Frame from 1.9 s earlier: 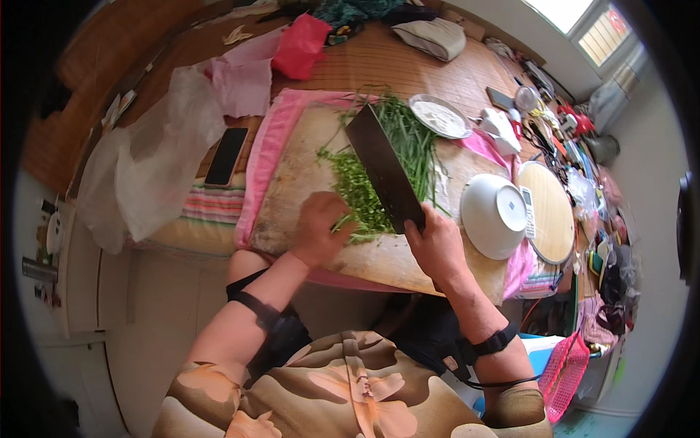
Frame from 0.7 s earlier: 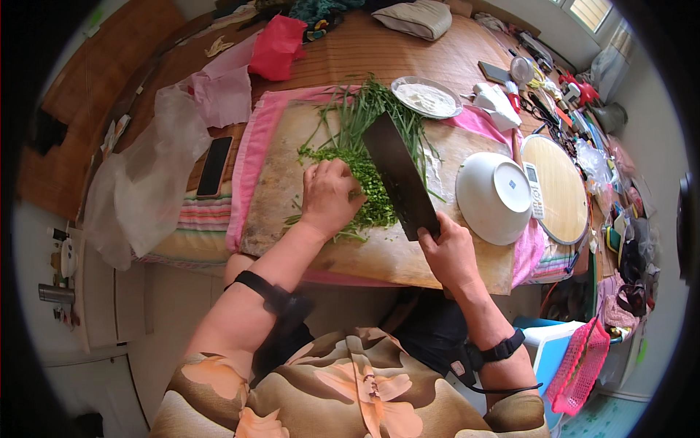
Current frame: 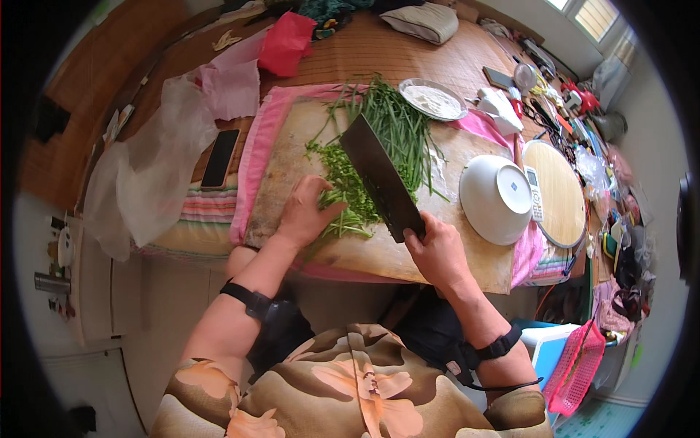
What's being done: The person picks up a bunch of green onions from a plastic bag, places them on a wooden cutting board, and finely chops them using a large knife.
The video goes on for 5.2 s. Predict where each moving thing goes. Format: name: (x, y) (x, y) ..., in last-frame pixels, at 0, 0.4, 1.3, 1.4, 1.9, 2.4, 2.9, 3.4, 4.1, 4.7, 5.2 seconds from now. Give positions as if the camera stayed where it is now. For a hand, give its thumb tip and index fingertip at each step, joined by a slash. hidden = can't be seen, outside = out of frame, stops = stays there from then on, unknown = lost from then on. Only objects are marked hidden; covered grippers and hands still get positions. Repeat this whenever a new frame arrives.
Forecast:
large dark cleaver: (383, 180) (371, 183) (361, 183) (356, 187) (353, 195) (361, 171) (357, 190) (359, 175) (348, 183) (355, 189) (353, 181)
small bunch of green onion stalks: (341, 215) (349, 213) (346, 209) (344, 212) (343, 213) (357, 207) (352, 214) (350, 215) (347, 211) (356, 217) (358, 212)
left hand: (341, 206)/(329, 186) (342, 227)/(339, 199) (344, 227)/(339, 209) (342, 228)/(337, 209) (343, 227)/(338, 217) (348, 216)/(343, 209) (348, 218)/(343, 212) (349, 224)/(346, 204) (346, 223)/(345, 218) stops
right hand: (408, 232)/(415, 227) (396, 232)/(405, 226) (393, 233)/(402, 228) (388, 234)/(399, 229) (386, 236)/(393, 235) (393, 213)/(402, 216) (388, 230)/(396, 228) (388, 219)/(396, 215) (376, 224)/(386, 221) (383, 229)/(393, 227) (379, 218)/(388, 214)

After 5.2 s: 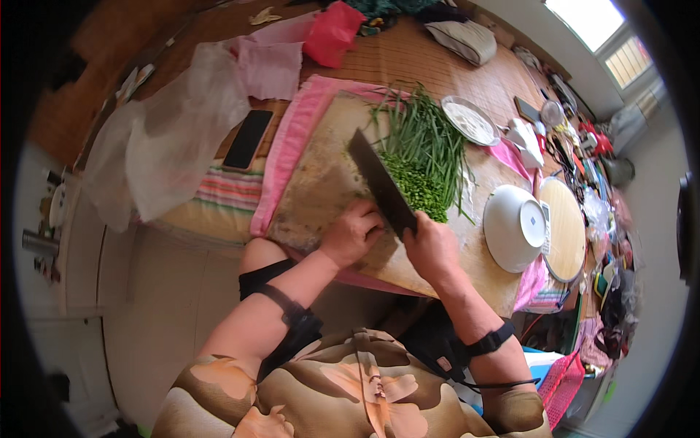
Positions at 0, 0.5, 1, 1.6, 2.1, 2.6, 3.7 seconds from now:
large dark cleaver: (383, 185) (375, 196) (384, 180) (368, 190) (408, 178) (401, 183) (412, 187)
small bunch of green onion stalks: (382, 217) (372, 221) (373, 214) (369, 215) (358, 222) (360, 222) (368, 222)
left hand: (373, 227)/(373, 221) (369, 230)/(369, 224) (374, 230)/(372, 221) (370, 226)/(368, 222) (351, 187)/(355, 178) (349, 208)/(350, 202) (371, 191)/(376, 183)
right hand: (404, 226)/(412, 223) (408, 241)/(414, 238) (412, 228)/(419, 226) (398, 235)/(407, 232) (429, 232)/(435, 227) (423, 237)/(430, 229) (433, 240)/(438, 234)

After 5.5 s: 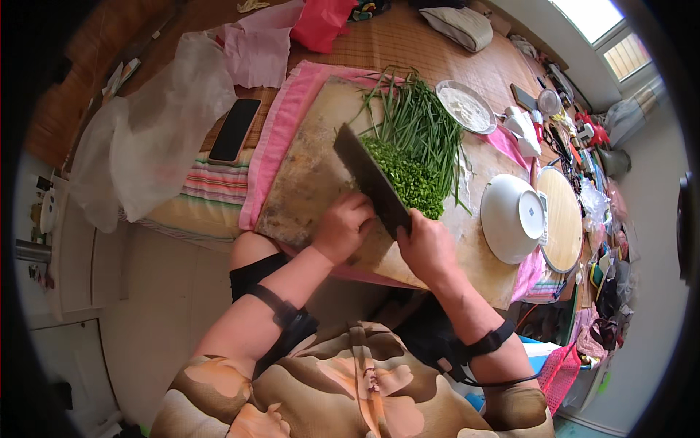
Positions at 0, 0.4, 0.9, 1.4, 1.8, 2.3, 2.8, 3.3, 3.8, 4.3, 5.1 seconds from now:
large dark cleaver: (373, 182) (382, 194) (383, 183) (362, 185) (369, 191) (376, 179) (368, 183) (369, 188) (389, 184) (374, 195) (375, 196)
left hand: (370, 221)/(372, 216) (371, 218)/(372, 214) (374, 215)/(375, 211) (375, 215)/(374, 212) (370, 219)/(373, 215) (373, 217)/(376, 213) (370, 218)/(374, 214) (369, 220)/(373, 216) (357, 204)/(354, 188) (364, 223)/(365, 215) (367, 215)/(370, 211)
right hand: (402, 228)/(409, 227) (417, 242)/(421, 241) (407, 230)/(417, 228) (404, 230)/(409, 227) (409, 235)/(416, 233) (410, 231)/(418, 228) (401, 229)/(410, 224) (402, 236)/(411, 233) (414, 233)/(422, 232) (409, 242)/(418, 241) (409, 240)/(417, 238)

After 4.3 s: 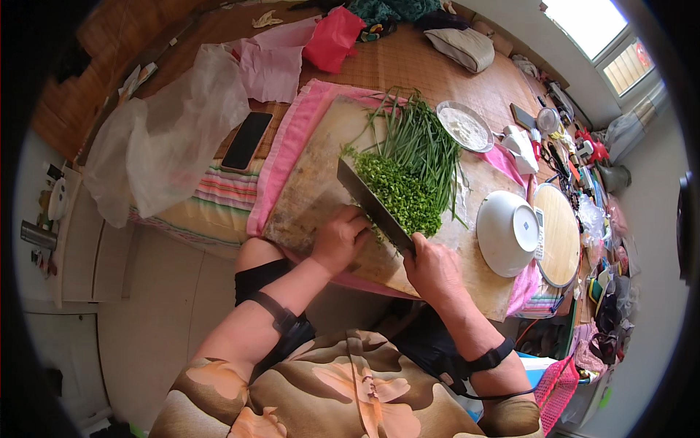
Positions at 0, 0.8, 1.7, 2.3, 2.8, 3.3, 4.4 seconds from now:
left hand: (366, 234)/(367, 226) (369, 227)/(372, 223) (362, 227)/(361, 213) (357, 223)/(362, 212) (362, 222)/(363, 207) (361, 222)/(364, 215) (363, 222)/(364, 216)

